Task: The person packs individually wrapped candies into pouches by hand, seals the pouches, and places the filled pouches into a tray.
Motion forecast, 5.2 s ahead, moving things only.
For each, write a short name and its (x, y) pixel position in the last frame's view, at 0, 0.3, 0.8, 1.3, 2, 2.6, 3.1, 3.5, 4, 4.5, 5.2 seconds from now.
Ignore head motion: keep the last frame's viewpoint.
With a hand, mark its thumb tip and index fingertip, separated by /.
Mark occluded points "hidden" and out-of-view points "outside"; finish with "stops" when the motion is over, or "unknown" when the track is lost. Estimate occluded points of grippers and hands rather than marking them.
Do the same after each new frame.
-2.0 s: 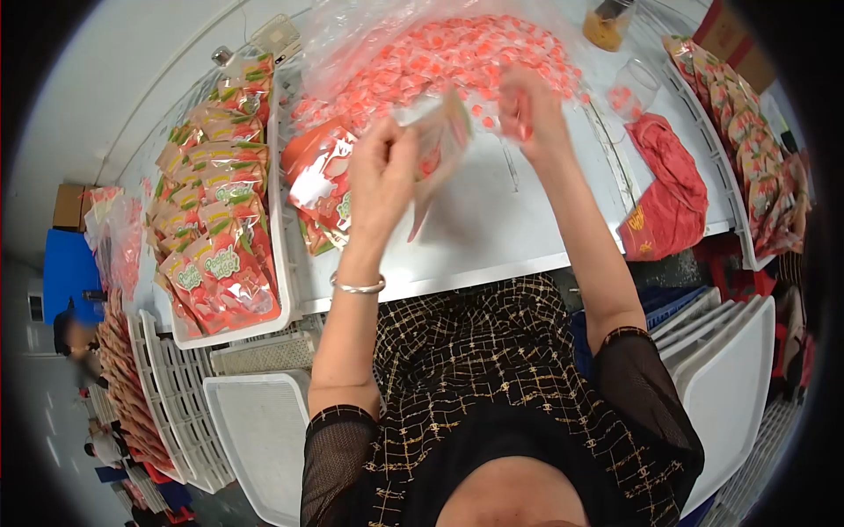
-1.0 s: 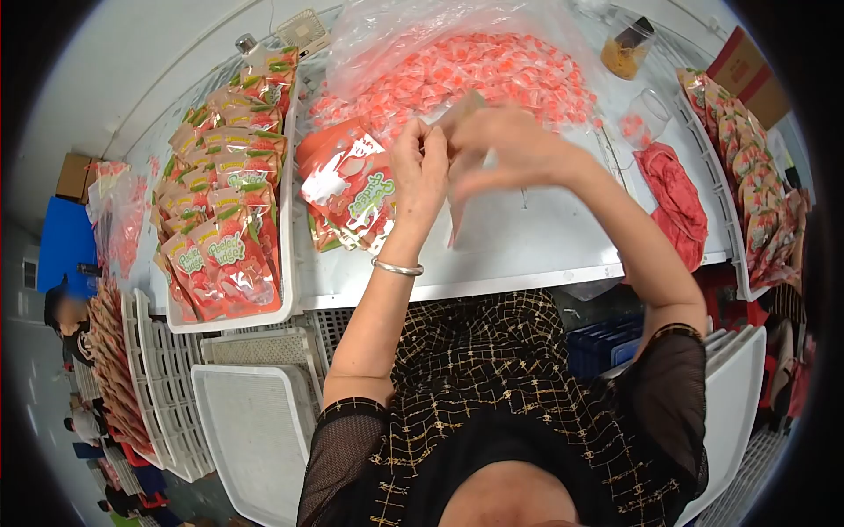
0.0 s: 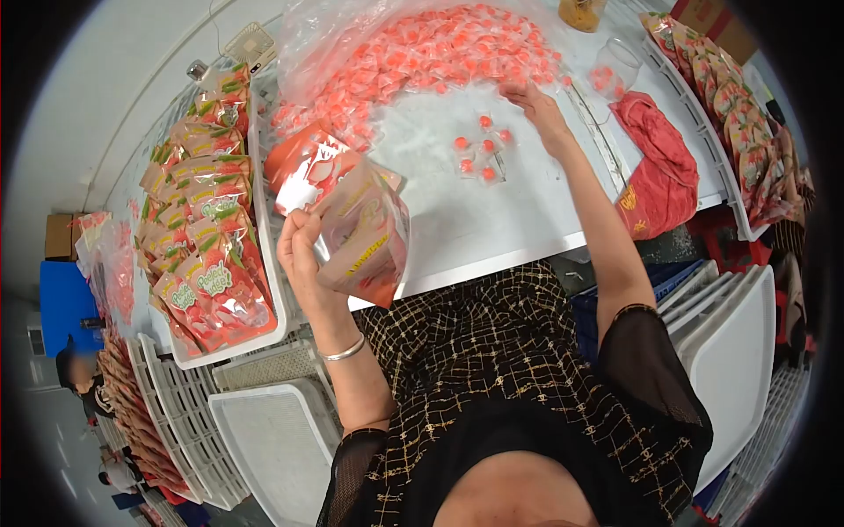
red candy pouch: (365, 235) (373, 232) (443, 143) (433, 137) (442, 193) (416, 183) (417, 196) (412, 205) (372, 218) (196, 294) (227, 292)
handful of wrapped red candies: (483, 149) (472, 159) (476, 54) (423, 127) hidden hidden hidden hidden hidden hidden hidden
left hand: (311, 219)/(315, 239) (320, 213)/(325, 232) (412, 111)/(415, 130) (405, 107)/(416, 118) (418, 134)/(441, 134) (401, 167)/(391, 137) (378, 178)/(373, 170) (370, 189)/(371, 179) (307, 235)/(310, 227) (216, 308)/(159, 332) (210, 295)/(165, 302)
right hand: (521, 85)/(504, 85) (452, 169)/(447, 141) (454, 19)/(449, 46) (425, 164)/(414, 114) (470, 202)/(452, 174) (435, 153)/(438, 138) (423, 165)/(426, 153) (404, 177)/(408, 166) (368, 194)/(368, 190) (169, 298)/(168, 291) (398, 85)/(409, 55)

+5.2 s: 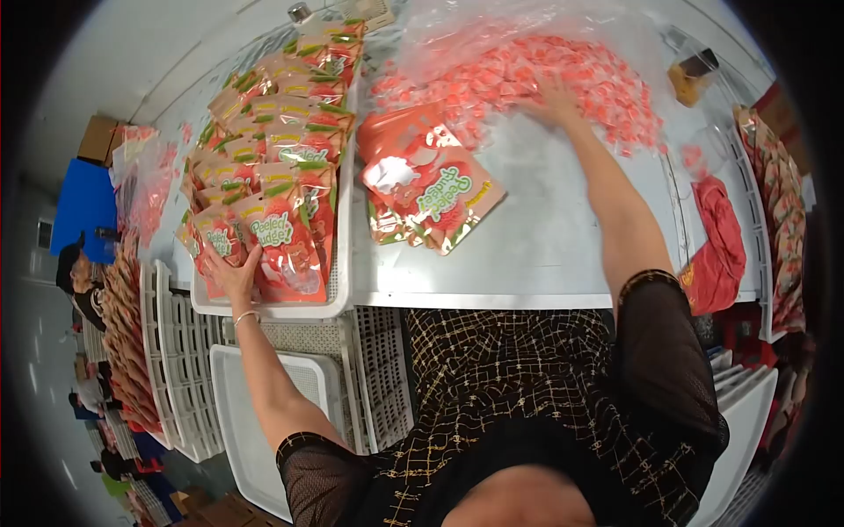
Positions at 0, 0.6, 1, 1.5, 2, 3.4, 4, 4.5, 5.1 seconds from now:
red candy pouch: (435, 187) (438, 179) (440, 186) (460, 193) (474, 222) (552, 189) (556, 193) (511, 194) (539, 184)
handful of wrapped red candies: hidden hidden (621, 191) (621, 191) (584, 208) (630, 178) (619, 193) (562, 169) (584, 153)
left hand: (258, 246)/(204, 238) (465, 221)/(463, 211) (453, 198)/(446, 209) (459, 196)/(455, 208) (474, 233)/(470, 251) (554, 181)/(536, 197) (564, 173)/(551, 186) (509, 160)/(507, 176) (533, 146)/(529, 162)
right hand: (521, 99)/(537, 74) (569, 171)/(580, 140) (490, 217)/(484, 199) (549, 181)/(546, 170) (577, 207)/(584, 183) (617, 153)/(610, 157) (597, 178)/(605, 150) (540, 168)/(541, 160) (566, 141)/(564, 130)

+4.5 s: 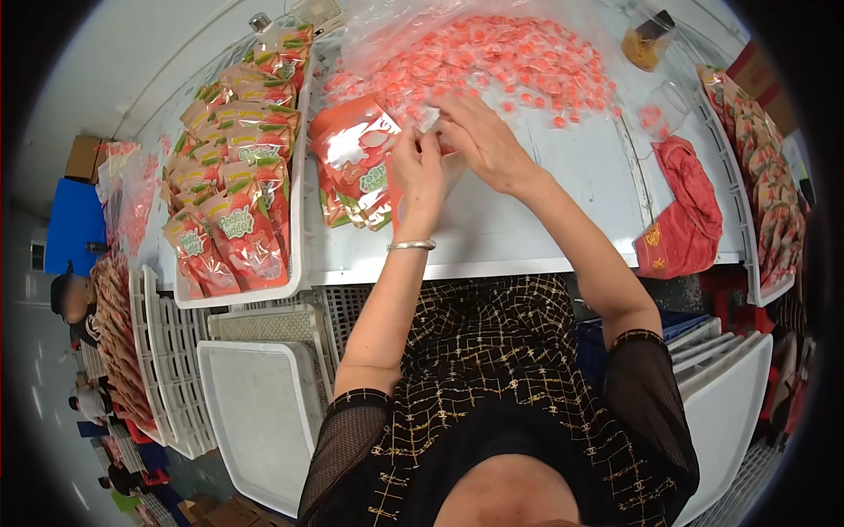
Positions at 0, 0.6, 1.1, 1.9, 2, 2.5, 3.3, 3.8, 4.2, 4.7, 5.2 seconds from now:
red candy pouch: (440, 165) (465, 151) (455, 132) (463, 181) (451, 161) (434, 190) (415, 190) (427, 168) (484, 173) (482, 132) (461, 117)
handful of wrapped red candies: (437, 121) (459, 103) hidden hidden hidden hidden hidden hidden hidden hidden hidden
handful of wrapped red candies: hidden hidden hidden hidden (494, 112) (495, 121) (508, 162) (504, 161) (462, 114) hidden hidden
left hand: (428, 131)/(428, 147) (446, 114)/(445, 130) (428, 100)/(432, 111) (431, 139)/(429, 158) (417, 139)/(419, 159) (374, 162)/(374, 189) (356, 159)/(358, 184) (378, 142)/(378, 164) (467, 107)/(459, 125) (460, 81)/(455, 92) (435, 99)/(433, 118)
right hand: (442, 131)/(446, 124) (465, 101)/(465, 92) (471, 143)/(467, 134) (452, 155)/(457, 139) (438, 200)/(450, 180) (464, 139)/(468, 122) (523, 124)/(511, 110) (490, 161)/(491, 150) (464, 77)/(460, 68) (494, 43)/(480, 48) (542, 226)/(544, 209)

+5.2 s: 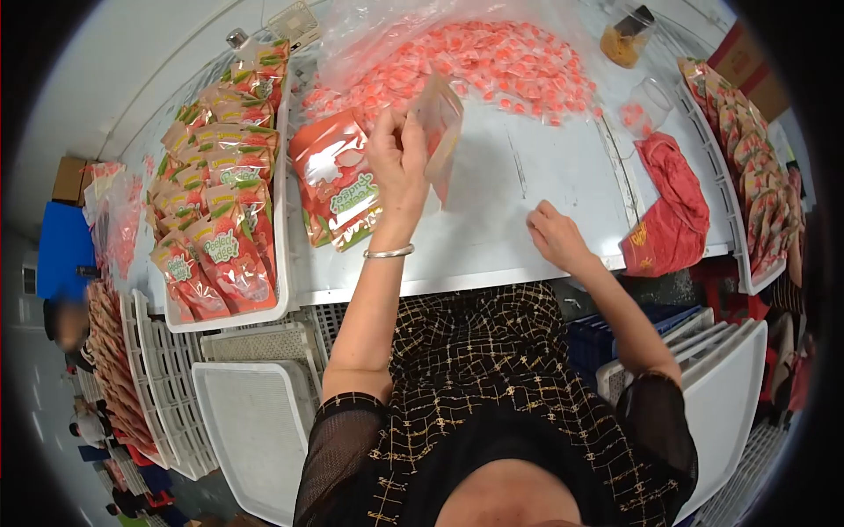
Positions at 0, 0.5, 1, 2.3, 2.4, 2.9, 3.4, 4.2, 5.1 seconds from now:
red candy pouch: (438, 134) (446, 162) (411, 171) (398, 216) (395, 214) (399, 214) (388, 219) (400, 206) (456, 154)
handful of wrapped red candies: hidden hidden (515, 89) (501, 152) (510, 170) (498, 187) (489, 177) (507, 165) hidden
left hand: (410, 117)/(409, 137) (418, 137)/(415, 158) (381, 146)/(382, 171) (364, 199)/(363, 224) (363, 195)/(362, 220) (362, 191)/(364, 215) (349, 202)/(350, 224) (356, 183)/(359, 207) (417, 107)/(429, 115)
right hand: (526, 234)/(528, 217) (442, 172)/(438, 149) (512, 67)/(489, 69) (494, 144)/(495, 139) (523, 132)/(515, 124) (515, 115)/(504, 111) (457, 195)/(452, 174) (490, 156)/(497, 155) (478, 162)/(484, 155)

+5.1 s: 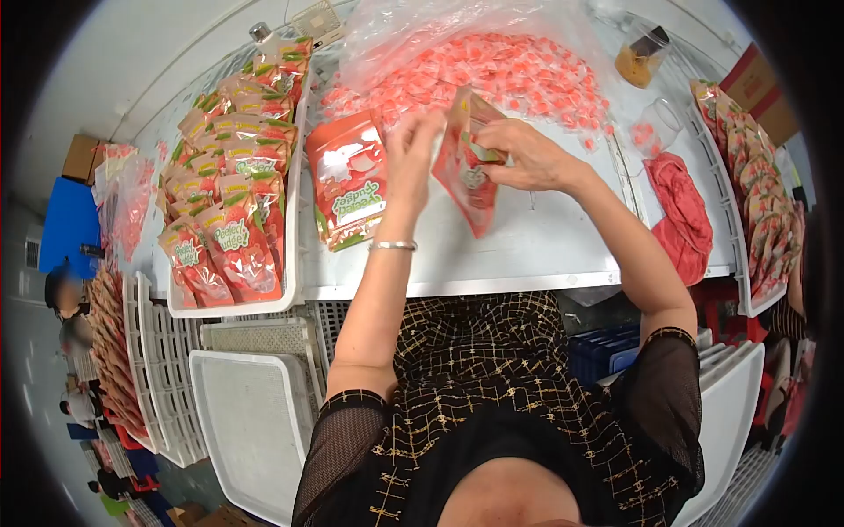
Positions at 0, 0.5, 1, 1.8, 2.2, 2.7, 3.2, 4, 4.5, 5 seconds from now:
red candy pouch: (471, 161) (487, 182) (468, 210) (477, 229) (467, 229) (408, 228) (180, 264) (212, 233) (206, 239) (221, 235)
bunch of filled candy pouches: (236, 158) (236, 158) (236, 158) (236, 158) (236, 158) (236, 158) (236, 158) (231, 168) (219, 175) (227, 165)
left hand: (438, 112)/(448, 121) (444, 125)/(464, 156) (462, 180)/(463, 188) (455, 195)/(457, 193) (456, 190)/(459, 186) (364, 213)/(372, 203) (160, 285)/(135, 294) (249, 232)/(182, 234) (237, 256)/(184, 237) (186, 230)/(167, 243)
right hand: (492, 170)/(498, 163) (490, 176)/(497, 155) (487, 233)/(480, 208) (498, 196)/(497, 190) (475, 196)/(479, 193) (426, 193)/(427, 188) (180, 228)/(182, 221) (294, 308)/(282, 291) (243, 276)/(211, 255) (248, 272)/(219, 251)

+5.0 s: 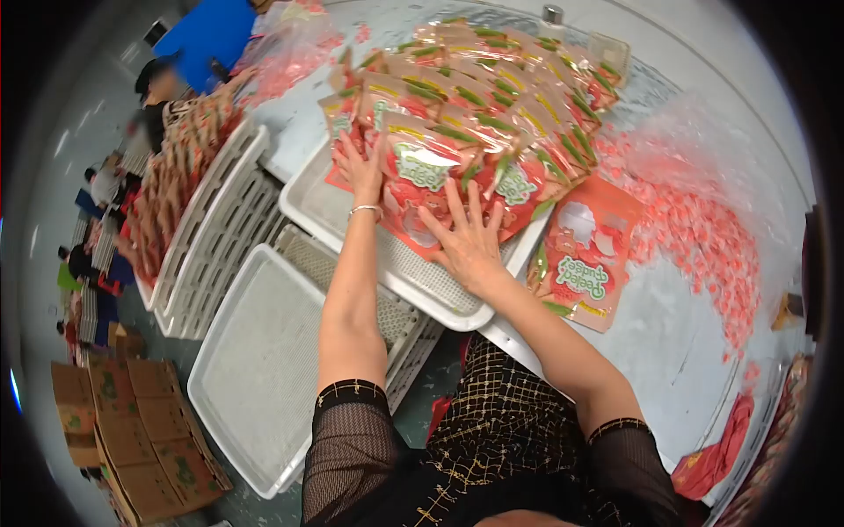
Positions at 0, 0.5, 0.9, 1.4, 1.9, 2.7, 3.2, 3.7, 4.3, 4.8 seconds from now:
red candy pouch: (422, 182) (418, 190) (417, 192) (415, 197) (451, 224) stops
red candy pouch: (587, 253) (587, 253) (587, 253) (587, 253) (596, 252) (609, 283) (633, 303) (647, 328) (630, 327) (686, 341)
bunch of filled candy pouches: (472, 116) (470, 112) (482, 118) (495, 121) (554, 140) stops
handful of wrapped red candies: hidden hidden hidden hidden hidden hidden (717, 358) (686, 343) (678, 362) (720, 357)
left hand: (378, 139)/(340, 132) (414, 180)/(364, 138) (415, 177)/(361, 140) (417, 182)/(372, 148) (571, 314)/(585, 305) (642, 303)/(628, 305) (667, 307)/(654, 309) (678, 338)/(656, 350) (658, 332)/(638, 352) (712, 343)/(695, 352)
right hand: (437, 253)/(426, 208) (453, 250)/(449, 210) (561, 135)/(562, 137) (655, 233)/(666, 221) (693, 322)/(706, 308) (619, 336)/(625, 321) (668, 366)/(663, 343) (675, 340)/(685, 324) (680, 352)/(694, 334) (730, 335)/(723, 337)

